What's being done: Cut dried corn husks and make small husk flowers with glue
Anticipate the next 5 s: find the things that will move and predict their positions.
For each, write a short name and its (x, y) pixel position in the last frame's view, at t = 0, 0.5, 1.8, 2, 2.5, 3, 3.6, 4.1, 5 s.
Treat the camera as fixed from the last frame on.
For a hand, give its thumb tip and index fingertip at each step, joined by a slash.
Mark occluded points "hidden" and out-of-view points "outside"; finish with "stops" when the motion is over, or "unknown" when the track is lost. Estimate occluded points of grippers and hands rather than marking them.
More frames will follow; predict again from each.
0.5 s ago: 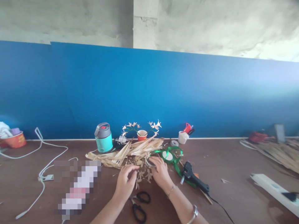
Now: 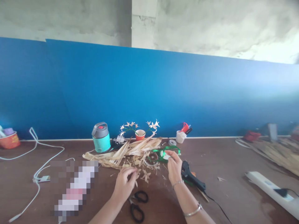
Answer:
black-handled scissors: (135, 202) (135, 202) (135, 202) (135, 202) (133, 198) (132, 197) (141, 181) (153, 161) (165, 156)
pointed dried corn husk: (121, 152) (121, 152) (121, 152) (121, 152) (121, 152) (121, 154) (116, 148) (138, 156) (153, 153)
left hand: (136, 172)/(139, 171) (119, 162)/(123, 159) (123, 164)/(124, 153) (123, 165)/(124, 151) (113, 164)/(115, 159) (118, 164)/(118, 159) (109, 159)/(110, 159) (128, 169)/(131, 167) (122, 164)/(124, 158)
right hand: (170, 160)/(165, 153) (163, 162)/(157, 158) (158, 163)/(152, 163) (157, 163)/(152, 164) (137, 202)/(138, 200) (139, 203)/(133, 197) (142, 187)/(135, 179) (146, 162)/(148, 159) (160, 154)/(164, 153)

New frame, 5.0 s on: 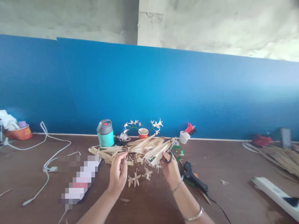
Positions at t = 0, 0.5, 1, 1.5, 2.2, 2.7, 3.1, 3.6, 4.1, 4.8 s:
black-handled scissors: (167, 155) (155, 162) (151, 162) (147, 168) (162, 159) (141, 178) (141, 176) (142, 176) (148, 167) (151, 163)
pointed dried corn husk: (156, 152) (148, 152) (123, 151) (128, 155) (115, 152) (117, 153) (120, 153) (120, 154) (124, 153) (132, 155)
left hand: (124, 160)/(127, 155) (144, 176)/(143, 162) (129, 159)/(127, 157) (139, 165)/(139, 165) (126, 156)/(125, 154) (128, 157)/(128, 157) (130, 158)/(131, 160) (131, 157)/(131, 160) (134, 160)/(134, 159) (142, 166)/(143, 167)
right hand: (163, 153)/(166, 153) (148, 162)/(153, 158) (144, 165)/(147, 158) (141, 170)/(144, 164) (156, 155)/(159, 154) (133, 181)/(137, 178) (133, 181)/(138, 176) (134, 180)/(138, 176) (140, 170)/(143, 165) (142, 168)/(148, 162)

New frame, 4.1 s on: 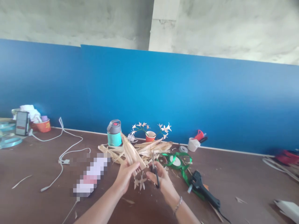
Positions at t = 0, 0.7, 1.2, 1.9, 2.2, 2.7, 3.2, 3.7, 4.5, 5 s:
black-handled scissors: (155, 171) (157, 168) (158, 168) (158, 168) (147, 178) (148, 177) (147, 177) (148, 178) stops
pointed dried corn husk: (132, 154) (140, 157) (142, 156) (138, 151) (130, 148) (133, 150) (133, 150) (132, 152) (133, 149) (133, 149)
left hand: (141, 162)/(141, 162) (149, 170)/(149, 171) (150, 171)/(148, 175) (144, 163)/(143, 165) (137, 158)/(137, 162) (141, 160)/(140, 165) (141, 161)/(141, 166) (140, 160)/(141, 165) (140, 161)/(140, 164) (139, 163)/(139, 165)
right hand: (147, 174)/(150, 168) (149, 171)/(155, 166) (149, 171)/(155, 165) (150, 168)/(155, 165) (140, 180)/(143, 178) (141, 179)/(143, 177) (140, 178)/(143, 177) (140, 179)/(144, 177) (142, 180)/(145, 178) (143, 181)/(146, 179)

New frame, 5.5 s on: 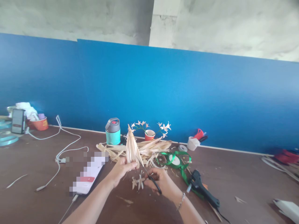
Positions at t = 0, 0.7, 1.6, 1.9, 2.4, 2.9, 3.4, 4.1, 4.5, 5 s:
pointed dried corn husk: (132, 149) (130, 149) (131, 150) (130, 150) (130, 151) (129, 151) (129, 152) (128, 154) stops

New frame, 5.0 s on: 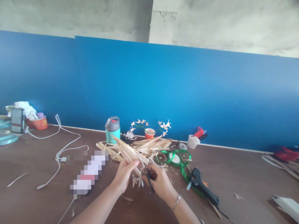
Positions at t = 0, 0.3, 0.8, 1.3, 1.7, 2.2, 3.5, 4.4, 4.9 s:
black-handled scissors: (149, 175) (149, 177) (149, 176) (149, 176) (149, 176) (149, 176) (155, 170) (157, 167) (145, 177)
pointed dried corn husk: (129, 153) (120, 150) (126, 146) (130, 146) (131, 146) (125, 148) (129, 150) (133, 157) (123, 151)
left hand: (139, 161)/(142, 160) (131, 154)/(130, 155) (132, 154)/(132, 156) (135, 157)/(134, 157) (135, 157)/(134, 156) (133, 155)/(132, 158) (136, 157)/(135, 158) (146, 166)/(146, 169) (134, 156)/(135, 161)
right hand: (143, 178)/(145, 174) (143, 181)/(145, 179) (144, 182)/(146, 180) (144, 182)/(146, 180) (145, 182)/(147, 181) (144, 182)/(146, 177) (146, 170)/(150, 167) (150, 166)/(153, 162) (138, 181)/(141, 178)

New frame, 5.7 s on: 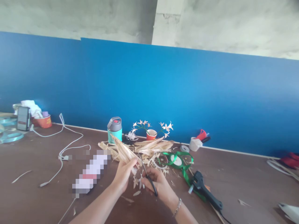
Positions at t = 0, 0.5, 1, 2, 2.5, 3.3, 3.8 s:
left hand: (137, 158)/(138, 162) (137, 157)/(138, 161) (138, 159)/(138, 163) (134, 156)/(134, 158) (133, 156)/(131, 156) (136, 155)/(136, 160) (136, 155)/(136, 160)

